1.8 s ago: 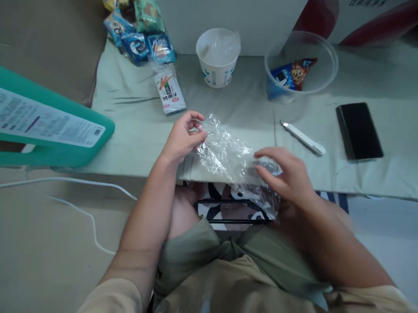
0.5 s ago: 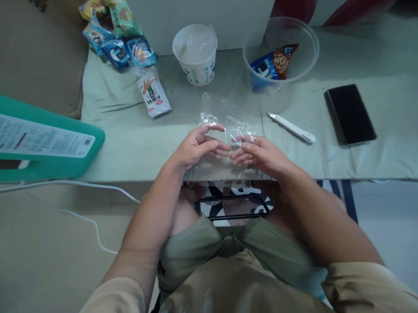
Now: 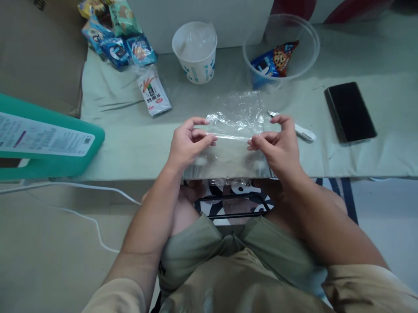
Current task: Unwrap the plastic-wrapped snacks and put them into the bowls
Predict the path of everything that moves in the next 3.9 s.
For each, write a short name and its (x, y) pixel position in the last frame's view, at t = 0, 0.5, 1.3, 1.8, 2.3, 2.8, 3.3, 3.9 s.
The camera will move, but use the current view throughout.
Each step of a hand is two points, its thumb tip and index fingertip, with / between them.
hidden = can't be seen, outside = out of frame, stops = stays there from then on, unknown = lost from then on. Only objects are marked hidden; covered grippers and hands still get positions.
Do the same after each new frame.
clear plastic wrap: (234, 132) (232, 139) (229, 133) (228, 137) (227, 151) (224, 152) (236, 136) (235, 134)
left hand: (217, 136)/(209, 125) (218, 139)/(207, 139) (216, 139)/(218, 132) (213, 135)/(218, 130) (209, 133)/(210, 142) (210, 127)/(227, 117) (231, 135)/(230, 120) (238, 139)/(232, 126)
right hand: (250, 135)/(262, 117) (249, 144)/(250, 146) (242, 142)/(243, 133) (235, 146)/(238, 132) (260, 151)/(244, 157) (222, 156)/(226, 159) (235, 144)/(237, 143) (238, 140)/(240, 129)

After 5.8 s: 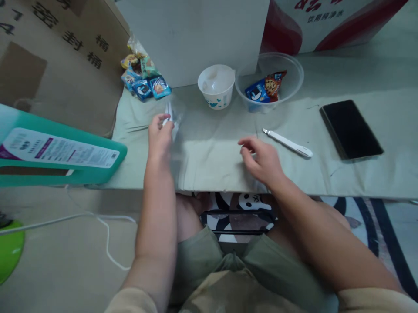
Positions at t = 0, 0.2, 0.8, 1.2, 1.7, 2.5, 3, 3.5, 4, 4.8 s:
white snack packets: (170, 120) (199, 134) (240, 159) (226, 148) (223, 160) (234, 166) (226, 166) (224, 163) (216, 151) (218, 137)
clear plastic wrap: hidden (208, 119) (249, 137) (229, 125) (232, 130) (236, 151) (230, 158) (224, 169) (217, 157) (217, 135)
white utility knife: (288, 143) (288, 143) (288, 143) (288, 143) (290, 126) (251, 144) (257, 138) (247, 157) (241, 166) (249, 138)
left hand: (173, 122)/(170, 119) (183, 132)/(188, 130) (224, 156)/(233, 154) (219, 146)/(232, 143) (214, 160)/(233, 153) (242, 174)/(226, 130) (235, 161)/(227, 146) (220, 141)/(220, 148) (215, 138)/(211, 133) (224, 151)/(219, 145)
right hand: (244, 150)/(238, 146) (270, 144)/(270, 133) (244, 143)/(248, 132) (270, 137)/(276, 125) (270, 132)/(274, 135) (237, 151)/(246, 133) (240, 148)/(245, 140) (231, 162)/(229, 162) (221, 176)/(219, 162) (243, 143)/(240, 141)

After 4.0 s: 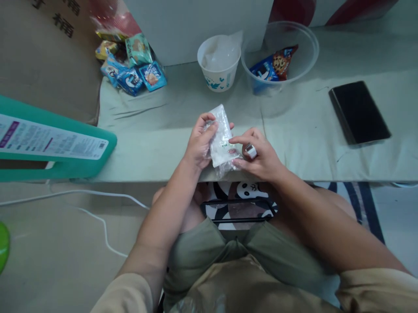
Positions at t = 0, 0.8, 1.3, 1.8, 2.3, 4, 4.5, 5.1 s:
white snack packets: (220, 136) (220, 122) (225, 122) (210, 115) (211, 123) (234, 144) (227, 139) (240, 130)
clear plastic wrap: (221, 143) (220, 119) (224, 118) (208, 111) (197, 111) (205, 141) (214, 145) (223, 124)
white utility knife: (250, 151) (257, 121) (247, 125) (238, 140) (266, 122) (289, 120) stops
left hand: (220, 121)/(214, 116) (227, 137)/(223, 131) (232, 136)/(223, 133) (220, 126)/(204, 123) (210, 124)/(182, 111) (177, 116)/(180, 125) (209, 142)/(204, 143) (231, 135)/(227, 136)
right hand: (228, 163)/(224, 149) (251, 127)/(246, 125) (243, 125)/(248, 130) (234, 143)/(242, 144) (267, 125)/(265, 121) (231, 174)/(227, 173) (234, 155)/(235, 136) (235, 139)/(244, 123)

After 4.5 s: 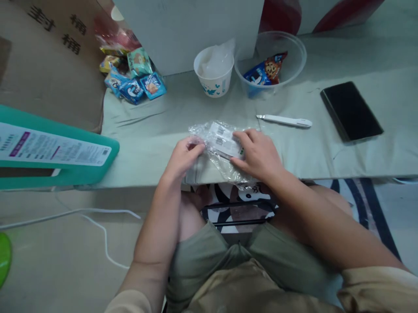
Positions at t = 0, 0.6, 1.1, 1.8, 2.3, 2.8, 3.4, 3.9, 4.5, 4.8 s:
white snack packets: (225, 142) (238, 132) (247, 129) (265, 66) stops
clear plastic wrap: (212, 148) (220, 127) (197, 117) (205, 126) (223, 138) (229, 136) (222, 135) (219, 141) (218, 137) (223, 133)
left hand: (207, 145)/(203, 146) (228, 137)/(225, 138) (181, 119)/(187, 128) (191, 118)/(194, 127) (202, 126)/(206, 138) (212, 120)/(211, 129) (176, 115)/(179, 127) (172, 114)/(177, 126) (165, 115)/(170, 125) (189, 135)/(171, 110)
right hand: (233, 157)/(232, 138) (232, 140)/(241, 126) (242, 135)/(243, 129) (276, 66)/(284, 62) (243, 129)/(240, 132) (235, 136)/(250, 116) (262, 118)/(271, 106) (257, 134)/(258, 115) (261, 129)/(264, 116) (276, 118)/(276, 109)

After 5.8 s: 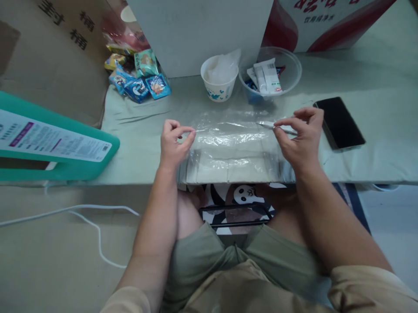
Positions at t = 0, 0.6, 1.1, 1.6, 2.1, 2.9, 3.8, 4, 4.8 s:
clear plastic wrap: (233, 142) (229, 149) (215, 172) (223, 155) (229, 136) (230, 143) (231, 142) (231, 141) (233, 138)
left hand: (194, 134)/(191, 134) (186, 119)/(185, 129) (208, 128)/(203, 138) (190, 114)/(210, 127) (225, 142)/(204, 117) (219, 144)/(216, 145) (222, 142)/(220, 140) (218, 143)/(218, 136) (202, 134)/(199, 127)
right hand: (273, 128)/(275, 128) (261, 140)/(269, 117) (249, 150)/(249, 130) (238, 155)/(243, 154) (244, 138)/(252, 128) (243, 144)/(244, 144) (241, 141)/(246, 141) (247, 138)/(245, 133) unknown

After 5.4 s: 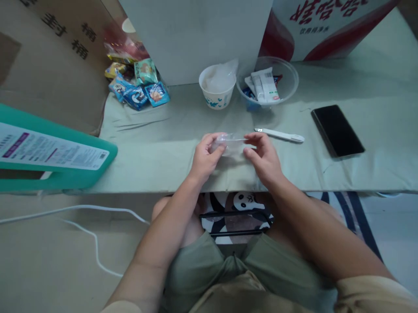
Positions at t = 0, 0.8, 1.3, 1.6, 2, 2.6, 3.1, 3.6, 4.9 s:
clear plastic wrap: (232, 145) (199, 69) hidden hidden hidden hidden hidden hidden hidden
white utility knife: (280, 135) (280, 135) (280, 135) (280, 135) (280, 135) (280, 135) (280, 135) (280, 135) (242, 141)
light blue wrapped snack packet: (157, 94) (157, 94) (157, 94) (157, 94) (156, 93) (161, 94) (208, 137) (224, 139) (229, 140)
left hand: (229, 144)/(227, 137) (200, 89)/(195, 87) (215, 94)/(217, 94) (217, 88)/(216, 86) (165, 102)/(155, 88) (174, 106)/(171, 95) (199, 144)/(201, 126) (219, 136)/(214, 126) (226, 148)/(227, 127)
right hand: (240, 151)/(242, 139) (246, 138)/(245, 138) (243, 134)/(241, 136) (243, 135)/(241, 138) (238, 141)/(237, 144) (219, 139)/(219, 142) (211, 142)/(211, 128) (238, 133)/(239, 132) (241, 142)/(237, 139)

